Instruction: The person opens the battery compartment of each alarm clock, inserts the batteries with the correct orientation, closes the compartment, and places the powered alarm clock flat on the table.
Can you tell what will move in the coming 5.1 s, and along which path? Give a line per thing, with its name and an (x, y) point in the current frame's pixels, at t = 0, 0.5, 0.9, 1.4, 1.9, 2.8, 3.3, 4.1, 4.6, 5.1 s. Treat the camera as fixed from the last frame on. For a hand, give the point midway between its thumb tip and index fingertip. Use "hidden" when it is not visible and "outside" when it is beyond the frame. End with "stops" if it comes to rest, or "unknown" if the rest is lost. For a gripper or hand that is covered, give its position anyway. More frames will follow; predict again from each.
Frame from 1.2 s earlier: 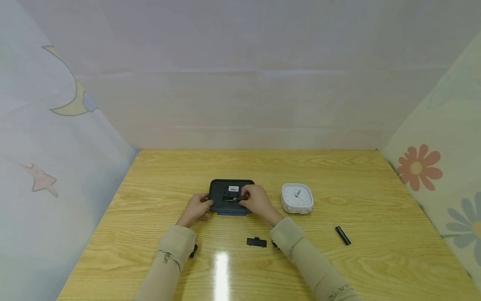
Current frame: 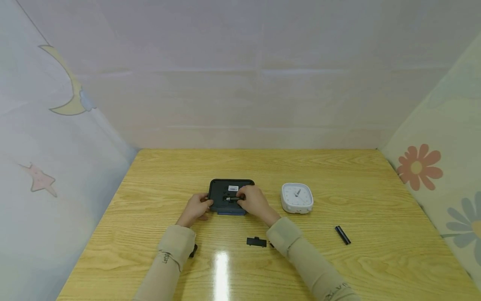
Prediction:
right hand: (241, 201) (239, 200) (238, 200) (239, 200) (241, 199) (243, 199) (243, 199) (245, 202) (249, 205) (255, 214)

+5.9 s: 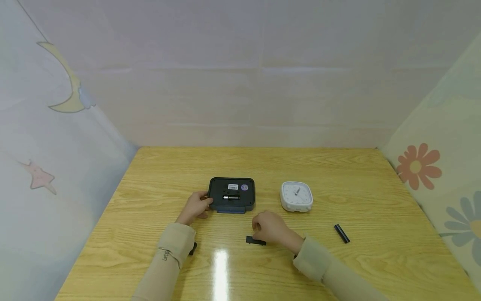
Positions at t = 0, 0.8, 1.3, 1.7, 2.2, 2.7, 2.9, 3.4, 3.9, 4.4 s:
black battery cover: (256, 240) (256, 240) (254, 240) (253, 240) (254, 239) (252, 234) (251, 230) (248, 224) (246, 217) (241, 209)
right hand: (259, 236) (262, 241) (262, 241) (261, 242) (262, 239) (259, 238) (257, 234) (252, 227) (248, 220) (244, 213)

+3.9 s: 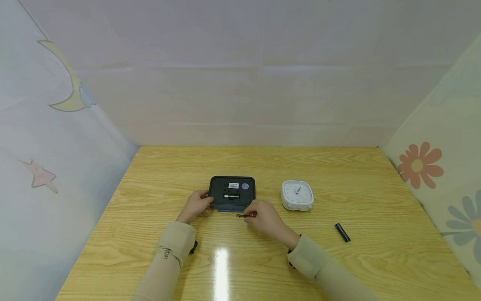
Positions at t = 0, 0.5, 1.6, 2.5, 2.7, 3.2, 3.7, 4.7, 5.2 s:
black battery cover: (247, 216) (242, 208) (234, 195) (231, 193) (231, 193) (230, 193) stops
right hand: (248, 219) (244, 212) (235, 199) (234, 196) (233, 195) (233, 196) (233, 198) stops

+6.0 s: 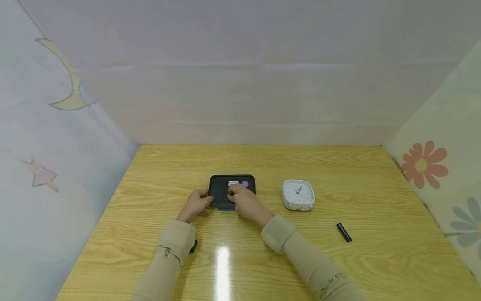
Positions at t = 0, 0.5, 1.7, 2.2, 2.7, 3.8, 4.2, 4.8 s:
right hand: (235, 199) (236, 198) (238, 197) (245, 198) (254, 190) (258, 195) (258, 190) (260, 186)

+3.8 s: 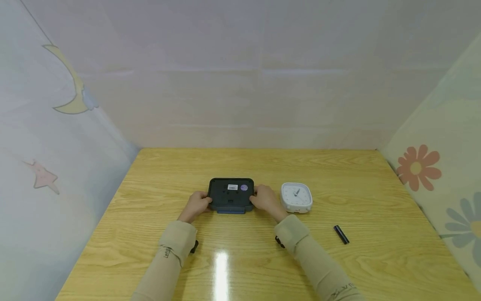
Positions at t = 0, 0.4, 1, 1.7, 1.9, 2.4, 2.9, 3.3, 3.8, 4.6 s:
left hand: (217, 198) (216, 198) (219, 197) (220, 199) (220, 199) (220, 199) (222, 201) (224, 202) stops
right hand: (256, 197) (257, 192) (259, 188) (260, 186) (260, 185) (260, 185) (261, 184) (260, 182) (259, 181) (257, 176)

